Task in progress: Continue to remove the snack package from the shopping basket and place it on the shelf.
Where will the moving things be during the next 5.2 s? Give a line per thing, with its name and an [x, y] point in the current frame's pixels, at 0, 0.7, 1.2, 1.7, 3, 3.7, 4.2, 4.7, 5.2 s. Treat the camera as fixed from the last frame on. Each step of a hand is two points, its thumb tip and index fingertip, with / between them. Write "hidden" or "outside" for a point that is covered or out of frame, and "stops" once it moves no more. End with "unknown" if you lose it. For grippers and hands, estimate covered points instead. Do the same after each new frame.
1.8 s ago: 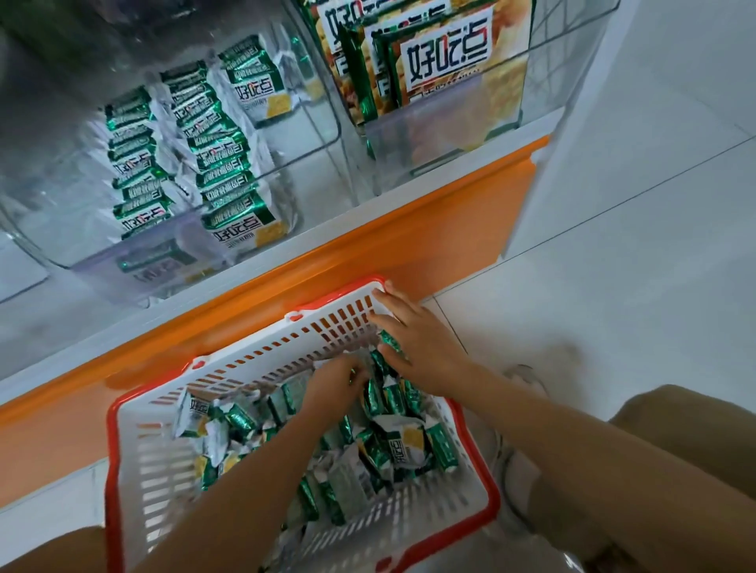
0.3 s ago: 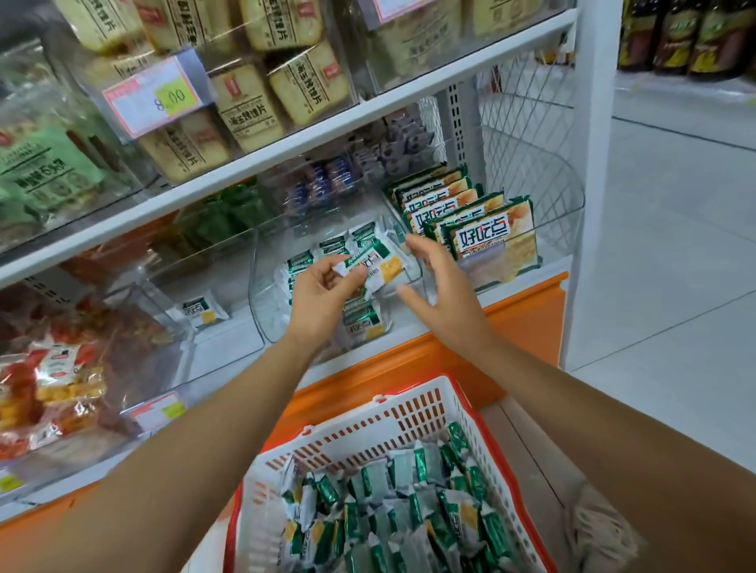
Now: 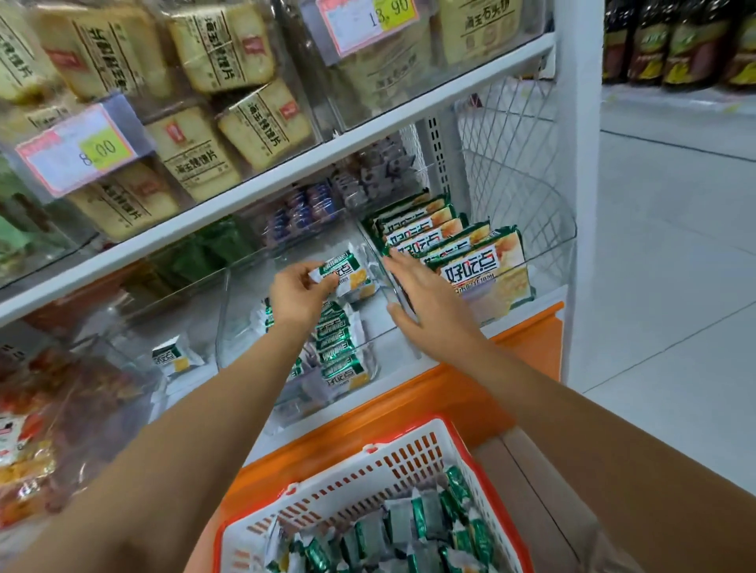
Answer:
small green and white snack packet: [343, 274] [358, 282] [360, 286] [361, 289] [361, 289] [361, 289] hidden hidden hidden
small green and white snack packet: [463, 561] [463, 561] [463, 561] [463, 561] [462, 555] [383, 395] [344, 286] [355, 281] [363, 295]
left hand: [336, 275]/[322, 267] [358, 286]/[344, 279] [354, 287]/[342, 281] [360, 309]/[362, 318] [451, 546]/[442, 546] [380, 405]/[372, 383] [338, 293]/[326, 278] [353, 286]/[343, 273] [363, 302]/[350, 294]
right hand: [390, 297]/[387, 252] [379, 298]/[377, 257] [380, 302]/[374, 257] [405, 367]/[390, 349] [439, 480]/[428, 457] [400, 393]/[399, 374] [390, 287]/[388, 253] [381, 296]/[373, 261] [380, 299]/[374, 265]

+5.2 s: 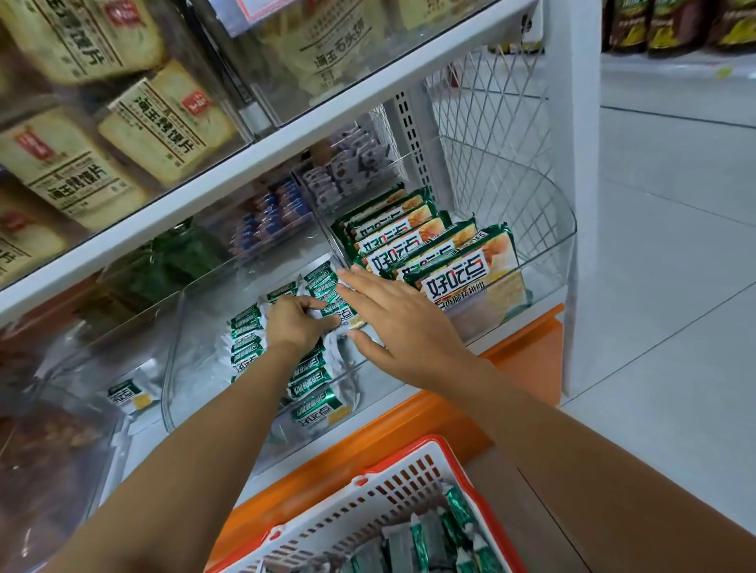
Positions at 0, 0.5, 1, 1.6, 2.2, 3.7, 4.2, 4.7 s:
small green and white snack packet: hidden hidden hidden hidden outside [328, 296] [349, 323] [348, 327]
left hand: [340, 317]/[325, 309] [331, 312]/[323, 308] [335, 401]/[345, 392] outside [407, 562]/outside [331, 308]/[320, 294] [343, 327]/[330, 319] [335, 327]/[332, 326]
right hand: [352, 324]/[343, 282] [355, 334]/[337, 301] [419, 432]/[401, 421] [442, 506]/[429, 477] [409, 553]/[395, 507] [362, 332]/[345, 286] [363, 334]/[349, 292] [360, 336]/[347, 293]

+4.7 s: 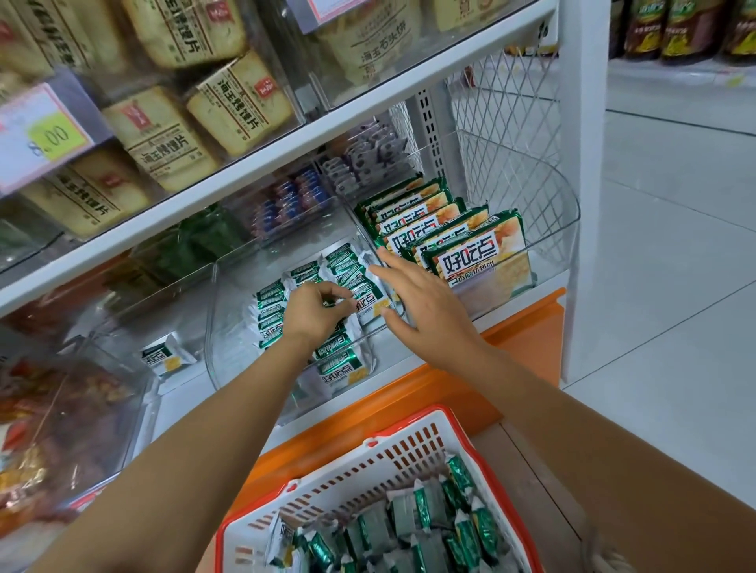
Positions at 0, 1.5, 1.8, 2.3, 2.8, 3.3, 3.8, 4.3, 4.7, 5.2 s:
small green and white snack packet: hidden outside [390, 481] [393, 443] [376, 349] [358, 284] [367, 309] stops
left hand: [356, 299]/[353, 298] [430, 571]/[421, 565] [376, 477]/[373, 472] [364, 432]/[390, 437] [367, 358]/[357, 354] [350, 290]/[339, 279] [369, 315]/[358, 298] [349, 304]/[359, 304] [357, 402]/[368, 388] [470, 556]/[466, 542]
right hand: [383, 303]/[372, 265] [438, 470]/[426, 438] [413, 474]/[400, 450] [385, 441]/[385, 404] [384, 351]/[375, 305] [386, 296]/[380, 252] [384, 293]/[377, 245] [388, 302]/[380, 257] [422, 381]/[407, 374] [451, 462]/[438, 429]

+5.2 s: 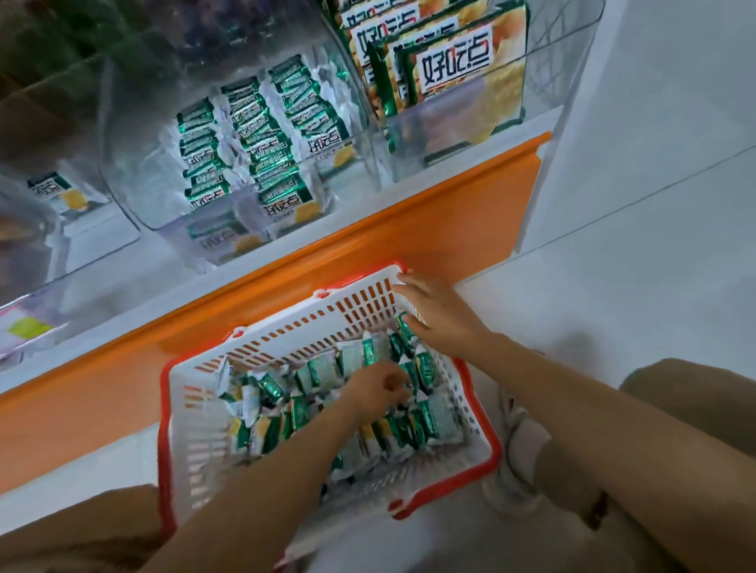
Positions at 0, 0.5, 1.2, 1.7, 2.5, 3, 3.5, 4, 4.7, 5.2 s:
small green and white snack packet: [438, 419] [426, 396] [350, 278] [300, 170] [314, 100] [328, 135] [342, 162] stops
left hand: [411, 386]/[408, 378] [408, 372]/[403, 387] [333, 287]/[324, 294] [304, 183]/[284, 199] [312, 106]/[290, 99] [331, 143]/[314, 119] [322, 111]/[336, 141] [295, 187]/[308, 185] [394, 361]/[399, 356] [385, 371]/[387, 368]
right hand: [403, 310]/[393, 282] [402, 307]/[392, 299] [352, 286]/[345, 252] [321, 193]/[332, 151] [361, 103]/[348, 53] [365, 111]/[349, 57] [366, 119]/[349, 64] [387, 199]/[365, 184] [401, 304]/[396, 270] [401, 306]/[397, 274]

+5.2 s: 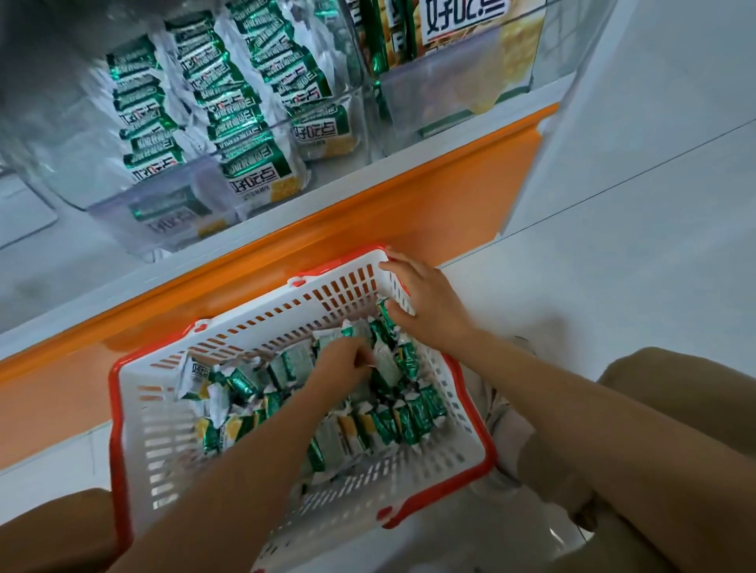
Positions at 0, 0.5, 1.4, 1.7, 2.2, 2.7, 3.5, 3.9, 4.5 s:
small green and white snack packet: [385, 364] [348, 302] [322, 195] [283, 78] [313, 104] [301, 108] [303, 121] [320, 152] [320, 152]
left hand: [367, 363]/[370, 360] [312, 326]/[310, 324] [295, 233]/[286, 198] [242, 86]/[219, 44] [293, 109]/[278, 84] [271, 97]/[271, 68] [226, 141]/[230, 180] [226, 144]/[231, 173] [321, 123]/[335, 94]
right hand: [387, 297]/[383, 261] [337, 312]/[329, 272] [311, 213]/[305, 171] [338, 78]/outside [378, 61]/outside [302, 96]/[272, 50] [279, 85]/[253, 73] [292, 91]/[284, 109] [351, 99]/[326, 20]

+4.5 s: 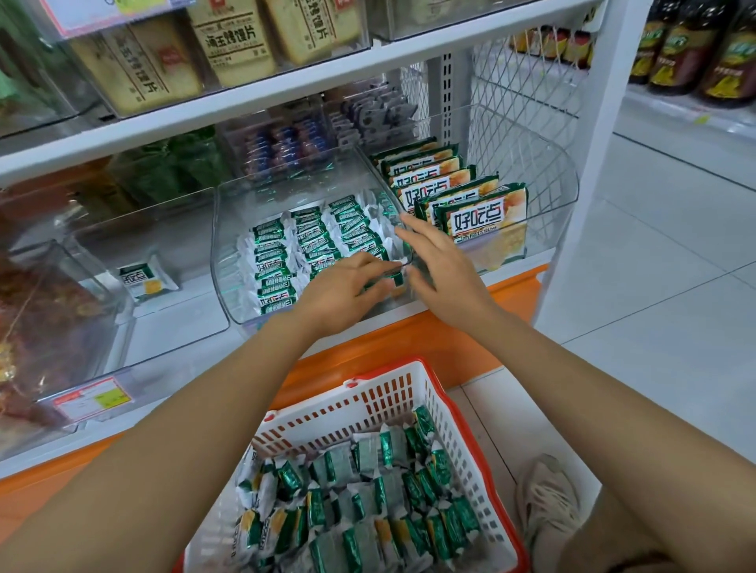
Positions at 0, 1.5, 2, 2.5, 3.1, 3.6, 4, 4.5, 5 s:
small green and white snack packet: hidden hidden [410, 492] [369, 398] [337, 296] [275, 214] [263, 205] [253, 205] [246, 206]
left hand: [390, 277]/[397, 260] [388, 471]/[391, 462] [394, 480]/[391, 485] [355, 381]/[356, 388] [331, 293]/[330, 271] [225, 249]/[221, 225] [225, 259]/[219, 226] stops
right hand: [409, 264]/[398, 226] [426, 400]/[420, 370] [421, 397]/[415, 377] [368, 395]/[370, 373] [344, 294]/[342, 253] [280, 215]/[292, 196] [268, 210]/[273, 190] [257, 210]/[267, 196] [257, 208]/[278, 181]

